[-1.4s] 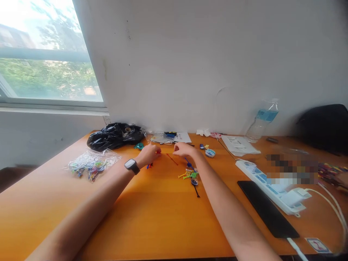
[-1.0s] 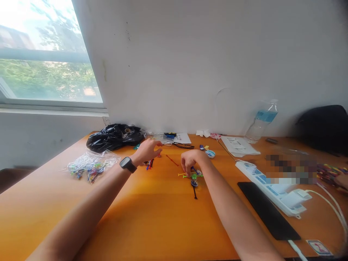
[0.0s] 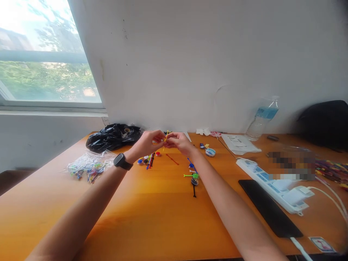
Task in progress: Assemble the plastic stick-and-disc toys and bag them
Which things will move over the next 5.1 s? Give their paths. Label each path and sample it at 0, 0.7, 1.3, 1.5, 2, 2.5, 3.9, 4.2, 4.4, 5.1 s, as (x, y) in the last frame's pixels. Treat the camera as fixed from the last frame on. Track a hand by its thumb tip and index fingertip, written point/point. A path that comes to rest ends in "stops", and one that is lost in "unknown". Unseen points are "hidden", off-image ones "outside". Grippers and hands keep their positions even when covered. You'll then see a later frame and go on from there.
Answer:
yellow plastic arrow stick: (166, 139) (166, 146) (168, 160) stops
yellow plastic disc: (165, 139) (164, 146) (157, 157) stops
green plastic arrow stick: (192, 175) (192, 175) (192, 175) (192, 176) (191, 173) (169, 142) (165, 143) (169, 151) (170, 158) (172, 160)
green plastic disc: (196, 175) (196, 175) (196, 175) (195, 175) (183, 158) (169, 138) (164, 139) (163, 149) (161, 164) (157, 162)
left hand: (165, 143)/(165, 142) (160, 151)/(162, 149) (159, 163)/(160, 160) (158, 161)/(160, 157) (159, 149)/(159, 148) (171, 143)/(170, 141) (163, 146)/(164, 144) (162, 155)/(163, 155) (162, 167)/(161, 165) (157, 162)/(160, 160)
right hand: (165, 140)/(166, 139) (162, 146)/(167, 144) (171, 161)/(174, 159) (187, 177)/(186, 171) (183, 178)/(183, 170) (166, 135)/(170, 136) (164, 143)/(164, 140) (167, 153)/(171, 153) (169, 161)/(172, 158) (191, 169)/(194, 163)

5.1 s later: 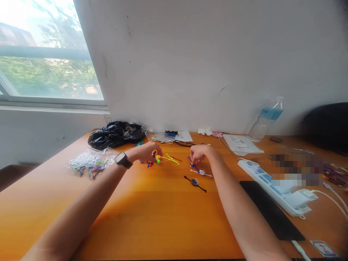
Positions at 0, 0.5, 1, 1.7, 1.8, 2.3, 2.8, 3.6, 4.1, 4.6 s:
blue plastic arrow stick: (192, 163) (177, 141) (171, 141) (175, 156) (176, 156) (176, 160) stops
blue plastic disc: (192, 165) (176, 140) (170, 138) (169, 161) (167, 157) (165, 153) stops
black plastic arrow stick: (195, 183) (195, 183) (195, 183) (195, 183) (195, 183) (195, 183) (185, 182) (179, 181) (181, 177) (168, 135)
black plastic disc: (195, 182) (195, 182) (195, 182) (195, 182) (195, 182) (194, 181) (184, 180) (178, 179) (180, 177) (166, 134)
left hand: (158, 161)/(161, 158) (175, 146)/(175, 140) (170, 143)/(171, 141) (169, 163)/(170, 162) (167, 159)/(168, 159) (166, 153)/(167, 149) (166, 145)/(167, 145) (165, 148)/(166, 148) (169, 150)/(165, 154) (170, 137)/(173, 132)
right hand: (192, 168)/(195, 162) (177, 141)/(177, 141) (170, 139)/(170, 140) (171, 158)/(171, 154) (171, 157)/(171, 153) (192, 188)/(191, 177) (181, 183)/(177, 176) (175, 176)/(173, 174) (183, 184)/(182, 173) (168, 137)/(169, 135)

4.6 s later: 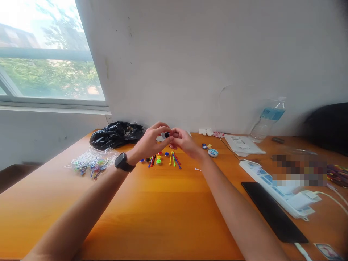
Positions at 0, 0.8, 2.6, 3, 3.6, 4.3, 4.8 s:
black plastic arrow stick: (169, 136) (171, 141) (172, 158) (172, 158) (172, 158) hidden hidden
black plastic disc: (167, 135) (169, 139) (164, 157) (164, 157) (165, 157) (165, 157) hidden
white plastic arrow stick: (198, 170) hidden (208, 174) (213, 180) (222, 191) (174, 136) (174, 145)
white plastic disc: hidden hidden (208, 173) hidden hidden (173, 133) (172, 142)
left hand: (171, 138)/(174, 133) (168, 146)/(170, 144) (164, 157)/(164, 158) (166, 163)/(166, 167) (214, 191)/(217, 192) (176, 135)/(174, 133) (174, 146)/(174, 145)
right hand: (169, 138)/(170, 135) (168, 142)/(170, 142) (205, 175)/(203, 167) unknown

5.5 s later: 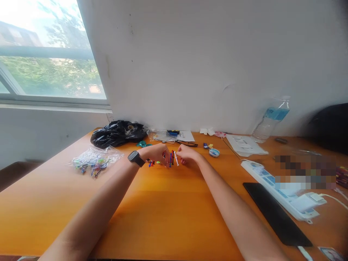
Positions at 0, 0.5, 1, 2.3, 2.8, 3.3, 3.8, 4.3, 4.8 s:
white plastic arrow stick: (176, 158) (175, 156) (173, 157) (168, 159) stops
small clear plastic bag: (102, 162) (102, 162) (102, 162) hidden (99, 162) (125, 154) (166, 141) (172, 135) (172, 152)
left hand: (169, 167)/(169, 166) (165, 167)/(167, 164) (166, 161)/(168, 157) (142, 139)/(141, 137) (106, 155)/(104, 148) unknown
right hand: (174, 156)/(177, 155) (168, 164)/(173, 153) (169, 161)/(172, 154) (165, 160)/(166, 155) (171, 149)/(172, 149) (171, 138)/(173, 141) (169, 133)/(171, 132) (183, 130)/(185, 127) (185, 154)/(183, 151)

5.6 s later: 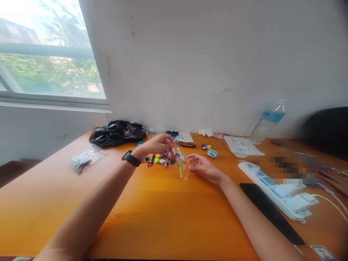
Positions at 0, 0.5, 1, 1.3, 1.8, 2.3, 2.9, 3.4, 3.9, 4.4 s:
small clear plastic bag: (177, 157) (181, 153) (169, 133) (160, 129) (154, 134) (157, 134) (157, 132) (159, 135) hidden hidden
green plastic arrow spinner: (181, 167) (193, 188) stops
white plastic arrow spinner: hidden (190, 171) (189, 179) (189, 179) hidden hidden (206, 177) stops
red plastic arrow spinner: hidden hidden (205, 177) hidden hidden hidden (212, 183) stops
blue plastic arrow spinner: hidden (184, 158) hidden hidden hidden hidden hidden hidden (208, 169) (208, 169)
yellow plastic arrow stick: hidden hidden (191, 171) (192, 171) (194, 171) hidden hidden hidden (204, 141) (182, 134)
yellow plastic disc: hidden hidden (191, 171) hidden hidden hidden hidden hidden hidden (180, 134)
black plastic arrow stick: hidden (179, 159) (183, 169) (183, 167) (188, 169) (192, 170) (193, 164) (197, 166) stops
black plastic disc: hidden (179, 161) (184, 169) (186, 169) (189, 170) hidden hidden (197, 166) stops
left hand: (178, 147)/(174, 147) (182, 143)/(180, 143) (168, 129)/(167, 124) (158, 132)/(157, 127) (154, 139)/(154, 132) (161, 134)/(162, 128) (156, 140)/(157, 137) (159, 141)/(160, 136) (169, 132)/(169, 133) (185, 135)/(186, 130)
right hand: (190, 168)/(188, 159) (192, 163)/(189, 162) (190, 165)/(188, 159) (184, 169)/(185, 164) (192, 175)/(187, 169) (194, 171)/(196, 173) (193, 165)/(196, 168) (197, 162)/(200, 166) (200, 137)/(207, 146) (178, 117)/(181, 131)

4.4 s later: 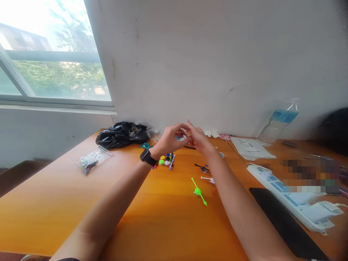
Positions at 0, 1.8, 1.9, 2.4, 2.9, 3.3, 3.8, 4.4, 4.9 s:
green plastic arrow spinner: (198, 191) (198, 191) (198, 191) (198, 191) (198, 191) (198, 191) (200, 192) (188, 140) (180, 127)
yellow plastic arrow stick: (188, 136) (193, 160) stops
yellow plastic disc: (186, 136) (179, 155) stops
black plastic arrow stick: (203, 169) (204, 168) (202, 161) (192, 134) (190, 140) (191, 149) (195, 159) stops
black plastic disc: (203, 169) (203, 168) (200, 161) (191, 134) (188, 138) (184, 164) (177, 156) (179, 161) (179, 161)
left hand: (191, 137)/(192, 132) (180, 146)/(180, 145) (183, 142)/(182, 143) (189, 136)/(191, 130) (186, 142)/(187, 140) (185, 167)/(184, 164) (179, 161)/(179, 158) (183, 136)/(188, 133) (186, 132)/(180, 126)
right hand: (183, 118)/(186, 132) (198, 164)/(200, 160) (196, 157)/(199, 156) (187, 124)/(189, 130) (186, 139)/(186, 139) (190, 157)/(192, 156) (196, 182)/(200, 175) (189, 133)/(191, 133) (182, 129)/(183, 131)

